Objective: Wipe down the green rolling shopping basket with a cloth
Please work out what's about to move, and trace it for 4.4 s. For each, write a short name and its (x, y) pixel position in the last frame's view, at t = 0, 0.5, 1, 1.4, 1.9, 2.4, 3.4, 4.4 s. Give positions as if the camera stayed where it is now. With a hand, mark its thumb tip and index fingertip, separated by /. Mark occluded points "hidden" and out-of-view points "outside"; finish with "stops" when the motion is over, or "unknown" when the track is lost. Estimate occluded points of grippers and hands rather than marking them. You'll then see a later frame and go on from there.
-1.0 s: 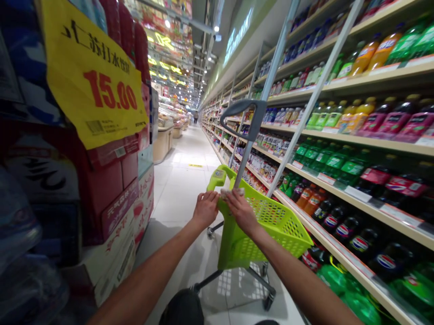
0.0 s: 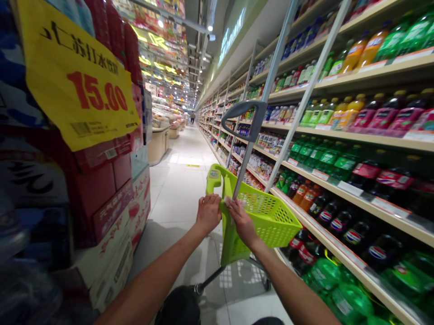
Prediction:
green rolling shopping basket: (251, 217) (252, 215) (244, 211) (235, 210) (232, 211) (232, 216) (234, 211) (237, 210)
crumpled white cloth: (229, 201) (242, 213) (244, 214) (247, 214) (250, 209) (242, 203) (218, 188) (235, 195)
left hand: (218, 209)/(223, 201) (230, 214)/(232, 210) (232, 209)/(232, 201) (235, 214)/(234, 203) (244, 209)/(248, 201) (241, 206)/(243, 201) (223, 193)/(225, 188) (233, 204)/(240, 198)
right hand: (234, 213)/(226, 205) (248, 226)/(241, 217) (250, 223)/(241, 209) (251, 216)/(243, 208) (256, 209)/(254, 199) (265, 211)/(266, 199) (266, 210)/(265, 200) (272, 210)/(273, 197)

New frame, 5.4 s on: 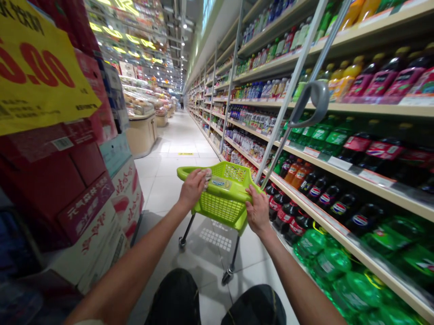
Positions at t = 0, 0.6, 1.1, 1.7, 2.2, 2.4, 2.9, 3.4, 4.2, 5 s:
green rolling shopping basket: (224, 192) (225, 193) (225, 193) (223, 192) (225, 194) (229, 194) (237, 191) (228, 195) (225, 202) (233, 208)
crumpled white cloth: (207, 177) (224, 178) (222, 179) (245, 189) (234, 184) (205, 176) (233, 189) (225, 189) (244, 201) (220, 200)
left hand: (211, 181)/(215, 175) (224, 182)/(225, 176) (221, 181)/(224, 177) (235, 193)/(239, 188) (224, 188)/(231, 183) (208, 180)/(212, 177) (231, 194)/(233, 191) (222, 191)/(225, 187) (235, 205)/(240, 200) (212, 205)/(217, 199)
right hand: (246, 201)/(249, 184) (247, 202)/(252, 185) (248, 202)/(253, 185) (249, 200)/(253, 184) (259, 197)/(262, 183) (264, 193)/(264, 182) (265, 192)/(262, 184) (263, 199)/(255, 193) (264, 213)/(262, 208) (268, 219)/(266, 210)

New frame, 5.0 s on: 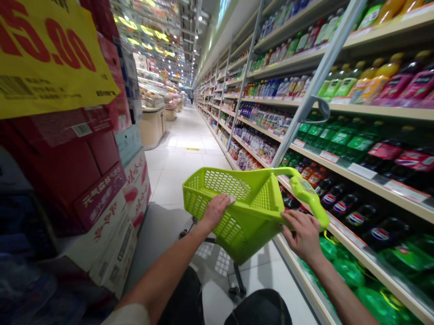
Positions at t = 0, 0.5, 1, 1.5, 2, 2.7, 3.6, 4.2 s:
green rolling shopping basket: (241, 208) (248, 207) (248, 207) (251, 206) (246, 202) stops
crumpled white cloth: (231, 200) (207, 197) (224, 206) (207, 226) (217, 234) (198, 217) (213, 223) (230, 214)
left hand: (222, 203)/(228, 198) (199, 202)/(205, 195) (213, 209)/(219, 204) (203, 226)/(207, 219) (212, 231)/(219, 232) (178, 217)/(180, 216) (193, 204)/(202, 192) (210, 211)/(219, 197)
right hand: (285, 224)/(282, 214) (299, 219)/(298, 213) (301, 219)/(298, 213) (306, 216)/(304, 212) (209, 246)/(213, 228) (195, 220)/(191, 217) (213, 226)/(207, 222) (230, 228)/(223, 221)

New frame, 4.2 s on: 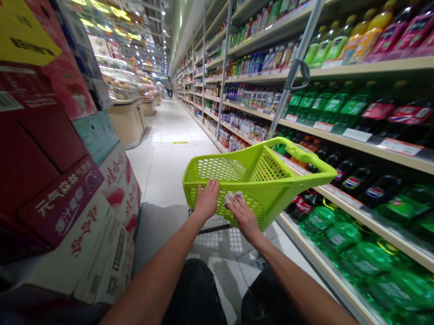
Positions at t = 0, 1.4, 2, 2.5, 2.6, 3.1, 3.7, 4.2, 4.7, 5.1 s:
green rolling shopping basket: (243, 185) (238, 188) (237, 187) (236, 187) (237, 187) (238, 187) (241, 190) (244, 189) (247, 188) (251, 191)
crumpled white cloth: (233, 199) (267, 203) (284, 208) (278, 212) (310, 197) (300, 202) (289, 184) (263, 188) (231, 194) (205, 202)
left hand: (211, 199)/(218, 183) (228, 206)/(234, 187) (227, 206)/(235, 187) (229, 206)/(235, 186) (229, 206)/(235, 186) (228, 207)/(235, 187) (231, 212)/(237, 189) (218, 208)/(220, 187) (205, 209)/(210, 189) (185, 209)/(192, 191)
right hand: (235, 213)/(227, 207) (275, 219)/(267, 209) (297, 214)/(287, 206) (296, 217)/(284, 209) (314, 209)/(307, 196) (305, 217)/(296, 203) (294, 203)/(285, 191) (268, 204)/(258, 195) (239, 206)/(230, 201) (211, 213)/(205, 208)

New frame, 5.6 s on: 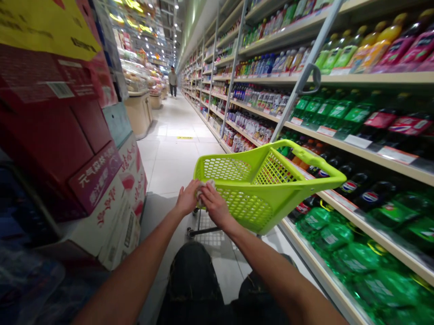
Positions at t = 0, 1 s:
crumpled white cloth: (205, 189) (314, 173)
left hand: (193, 198)/(201, 183) (215, 198)/(221, 182)
right hand: (206, 205)/(200, 200) (315, 180)/(309, 176)

